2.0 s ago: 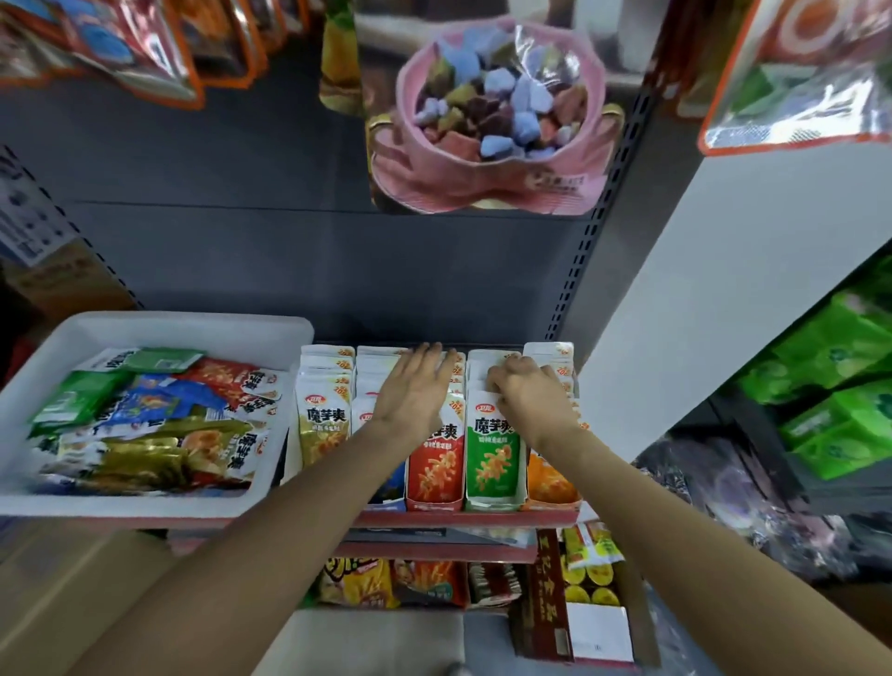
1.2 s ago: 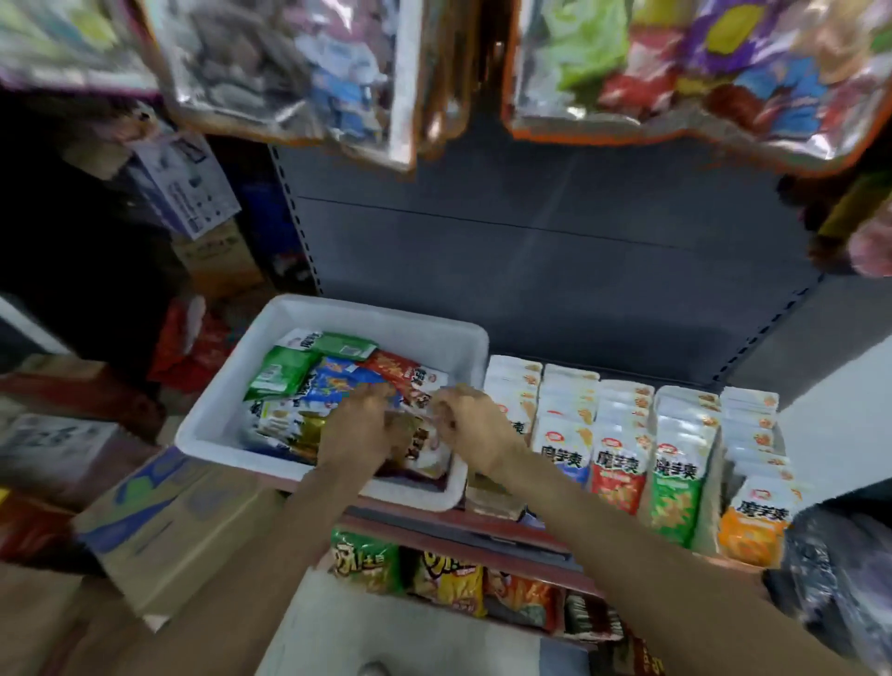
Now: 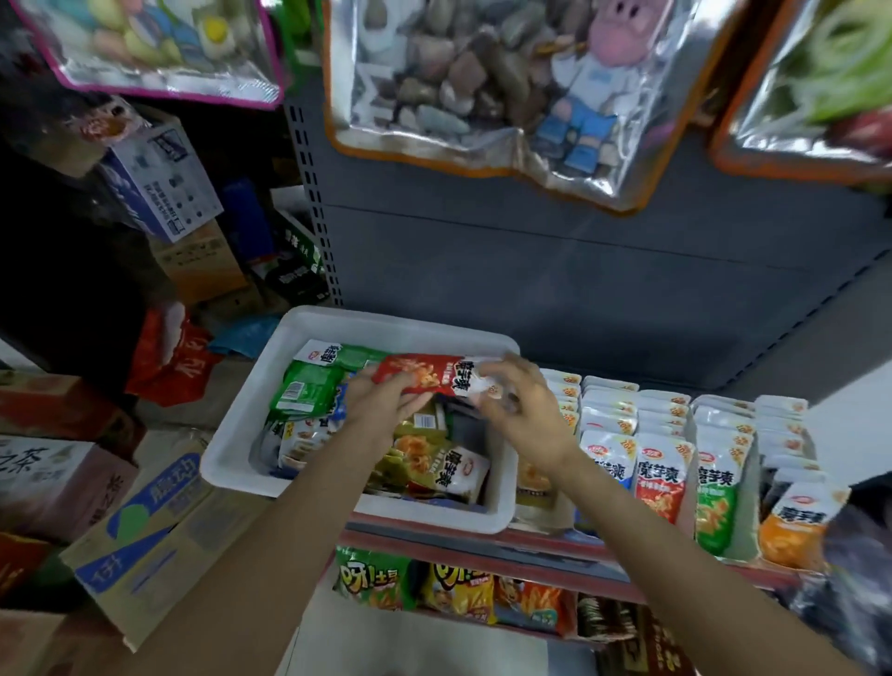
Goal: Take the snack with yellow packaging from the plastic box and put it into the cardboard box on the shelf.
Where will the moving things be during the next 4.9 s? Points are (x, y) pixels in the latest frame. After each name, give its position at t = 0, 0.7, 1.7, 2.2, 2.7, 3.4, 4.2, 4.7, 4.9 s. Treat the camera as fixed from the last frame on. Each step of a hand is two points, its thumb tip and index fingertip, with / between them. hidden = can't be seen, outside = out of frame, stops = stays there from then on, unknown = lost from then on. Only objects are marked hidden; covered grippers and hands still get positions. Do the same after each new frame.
red snack packet: (435, 376) (704, 416) (666, 499) stops
red snack packet: hidden (430, 385) (430, 385) (430, 385) (422, 391) (423, 387) (441, 393) (677, 416) (716, 446)
left hand: (420, 376)/(406, 367) (621, 446)/(619, 376) (619, 448)/(628, 392) (442, 416)/(429, 386) (399, 425)/(389, 395) (395, 420)/(379, 389) (410, 402)/(398, 379) (601, 427)/(575, 382) (619, 474)/(626, 395)
right hand: (477, 394)/(475, 371) (730, 391)/(736, 390) (665, 458)/(647, 420) (469, 414)/(466, 381) (449, 412)/(449, 404) (438, 416)/(429, 393) (477, 393)/(500, 364) (691, 397)/(703, 389) (713, 421)/(724, 416)

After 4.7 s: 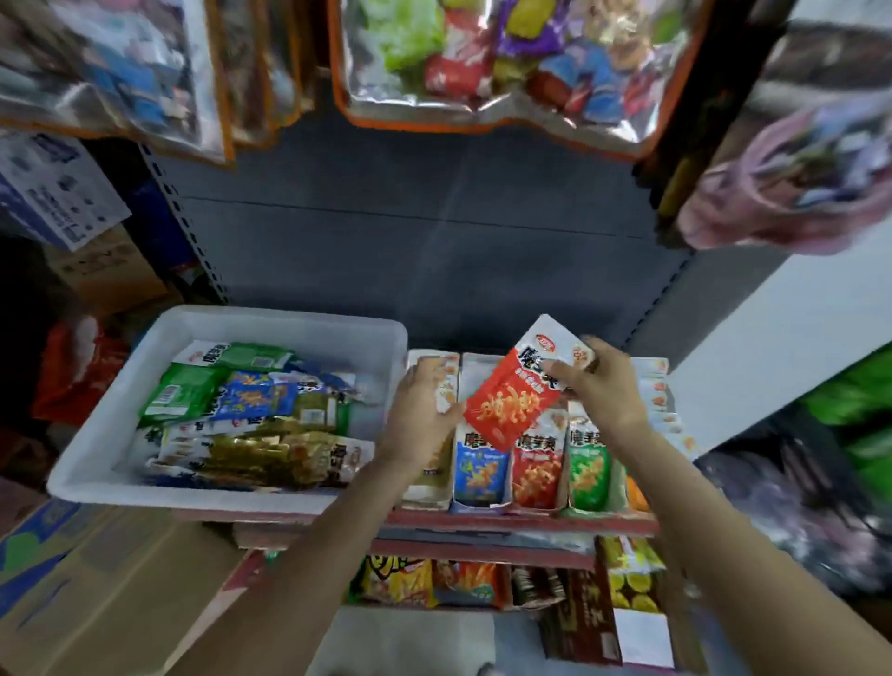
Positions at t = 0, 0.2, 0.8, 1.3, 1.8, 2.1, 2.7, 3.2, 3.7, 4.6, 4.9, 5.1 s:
red snack packet: (524, 383) (565, 408) (543, 464) (544, 473) (527, 455) stops
yellow snack packet: (321, 460) (321, 460) (321, 460) (321, 460) (321, 460) (310, 458) (399, 381) (430, 415) (424, 450) (418, 456) stops
yellow snack packet: hidden hidden hidden hidden hidden hidden (278, 460) (278, 460) (278, 460) (253, 418) (312, 389) (371, 371)
left hand: (467, 401)/(445, 360) (493, 445)/(495, 369) (464, 442)/(498, 383) (466, 417)/(476, 380) (290, 453)/(278, 406) (281, 458)/(274, 416) (372, 402)/(369, 403) (400, 430)/(391, 387) (400, 429)/(390, 390) (300, 428)/(294, 387) (342, 410)/(338, 415) (377, 408)/(369, 392)
right hand: (541, 364)/(549, 355) (567, 386)/(580, 379) (555, 430)/(545, 412) (514, 405)/(519, 382) (350, 449)/(342, 428) (348, 430)/(332, 425) (420, 364)/(422, 363) (454, 396)/(439, 369) (437, 409)/(429, 384) (321, 403)/(316, 389) (373, 372)/(388, 379) (420, 351)/(432, 356)

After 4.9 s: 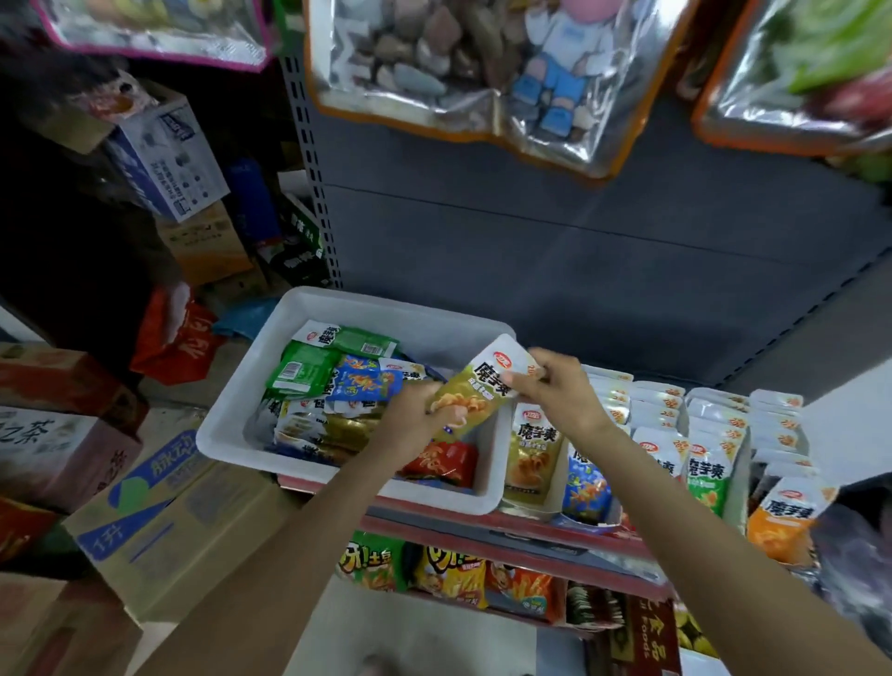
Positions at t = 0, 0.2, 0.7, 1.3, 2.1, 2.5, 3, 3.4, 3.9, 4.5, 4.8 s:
yellow snack packet: (479, 387) (539, 377) (587, 398) (542, 460) (530, 457) (530, 457) (530, 457) (530, 457) hidden hidden hidden
yellow snack packet: hidden hidden hidden (371, 432) (371, 432) (374, 407) (473, 385) (553, 411) (539, 448) (536, 462) (536, 462)
left hand: (464, 406)/(457, 410) (496, 408)/(485, 391) (510, 438)/(505, 398) (509, 436)/(503, 396) (363, 427)/(361, 382) (355, 405)/(356, 367) (456, 374)/(438, 329) (537, 380)/(531, 347) (530, 400)/(534, 383) (425, 409)/(408, 369) (406, 432)/(383, 379)
right hand: (501, 373)/(512, 381) (554, 358)/(569, 365) (591, 380)/(604, 380) (552, 423)/(545, 391) (411, 425)/(407, 388) (419, 395)/(415, 392) (502, 399)/(494, 383) (565, 411)/(569, 380) (569, 407)/(563, 391) (468, 392)/(463, 369) (450, 400)/(448, 393)

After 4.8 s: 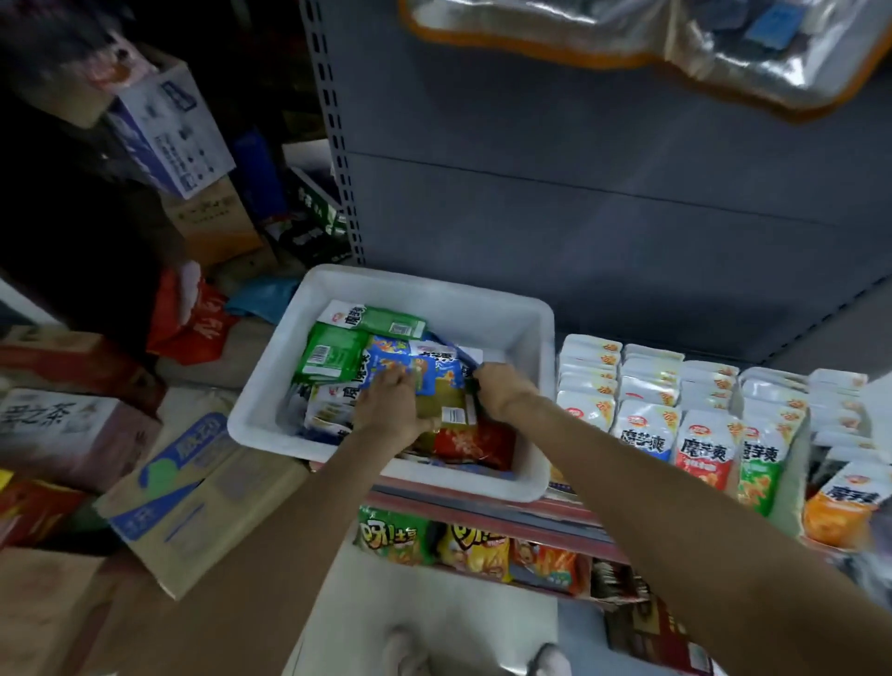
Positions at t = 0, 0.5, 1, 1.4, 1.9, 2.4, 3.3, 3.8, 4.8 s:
blue snack packet: (463, 357) (509, 352) (662, 396) (689, 444) (648, 465) (649, 448) (649, 448) (649, 448) hidden
blue snack packet: hidden hidden (442, 359) (442, 359) (442, 359) (442, 359) (468, 362) (629, 380) (664, 461)
left hand: (440, 417)/(413, 362) (499, 405)/(481, 312) (628, 401)/(621, 382) (612, 429)/(610, 379) (567, 441)/(594, 366) (436, 402)/(430, 366) (425, 380)/(417, 351) (603, 405)/(594, 390) (637, 413)/(623, 401)
right hand: (485, 383)/(481, 375) (537, 348)/(531, 334) (681, 367)/(685, 375) (684, 398)/(707, 413) (639, 434)/(631, 389) (499, 386)/(493, 368) (501, 327)/(490, 332) (669, 330)/(657, 335) (662, 419)/(667, 401)

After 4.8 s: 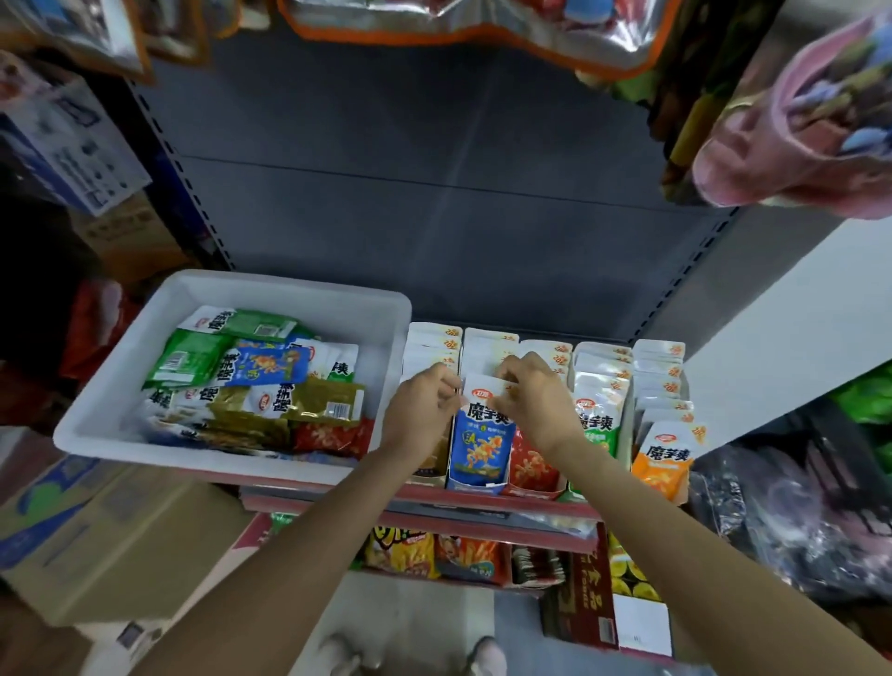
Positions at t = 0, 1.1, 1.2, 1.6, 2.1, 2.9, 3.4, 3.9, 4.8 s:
blue snack packet: (265, 365) (265, 361) (269, 364) (276, 355) (394, 350) (496, 379) (484, 429) (477, 436) (461, 437)
left hand: (467, 392)/(459, 382) (264, 419)/(261, 379) (261, 420)/(260, 378) (254, 370)/(249, 389) (367, 359)/(368, 339) (470, 368)/(468, 366) (470, 385)/(470, 356) (447, 379)/(451, 359) (251, 372)/(257, 356)
right hand: (493, 396)/(499, 379) (273, 367)/(298, 351) (278, 365)/(310, 357) (312, 364)/(309, 357) (400, 357)/(403, 342) (501, 398)/(518, 400) (505, 395)/(508, 366) (478, 386)/(478, 358) (326, 389)/(312, 384)

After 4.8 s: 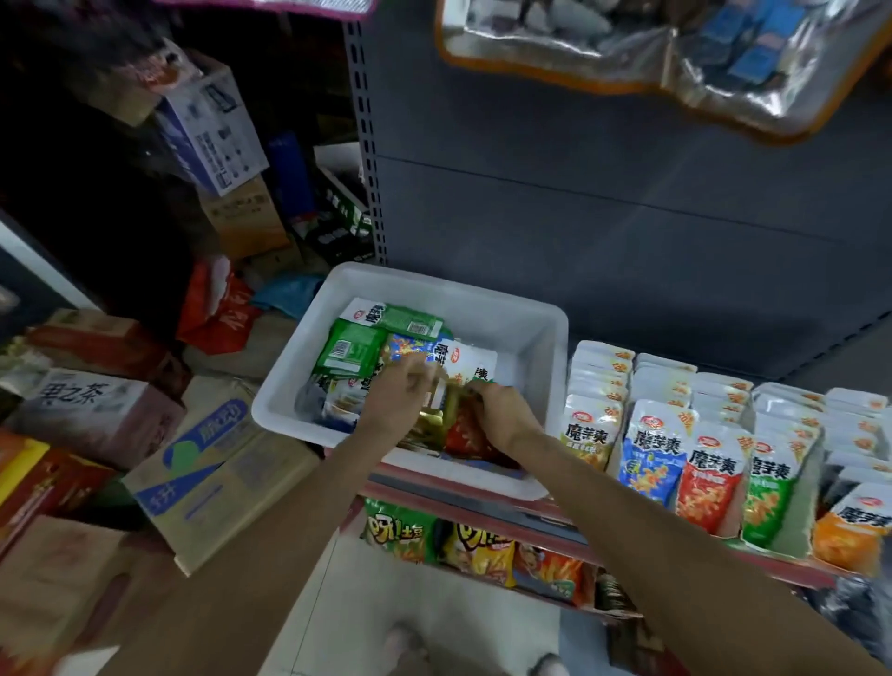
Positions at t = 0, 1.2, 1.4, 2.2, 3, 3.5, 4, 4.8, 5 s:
yellow snack packet: (435, 401) (608, 426) (595, 450) (590, 452) (590, 452) (590, 452) (590, 452) hidden hidden
yellow snack packet: (502, 411) (502, 411) (502, 411) (406, 396) (442, 367) (562, 365) (634, 396) (603, 456) (593, 462)
left hand: (429, 371)/(428, 355) (588, 381)/(596, 373) (579, 394)/(587, 388) (373, 397)/(376, 398) (406, 363)/(378, 342) (526, 341)/(514, 316) (612, 362)/(632, 340) (555, 395)/(561, 382) (455, 389)/(461, 375)
right hand: (486, 395)/(467, 388) (625, 400)/(630, 375) (619, 412)/(615, 381) (434, 415)/(428, 411) (510, 365)/(495, 364) (613, 390)/(611, 364) (639, 389)/(638, 375) (606, 403)/(596, 393) (527, 395)/(519, 378)

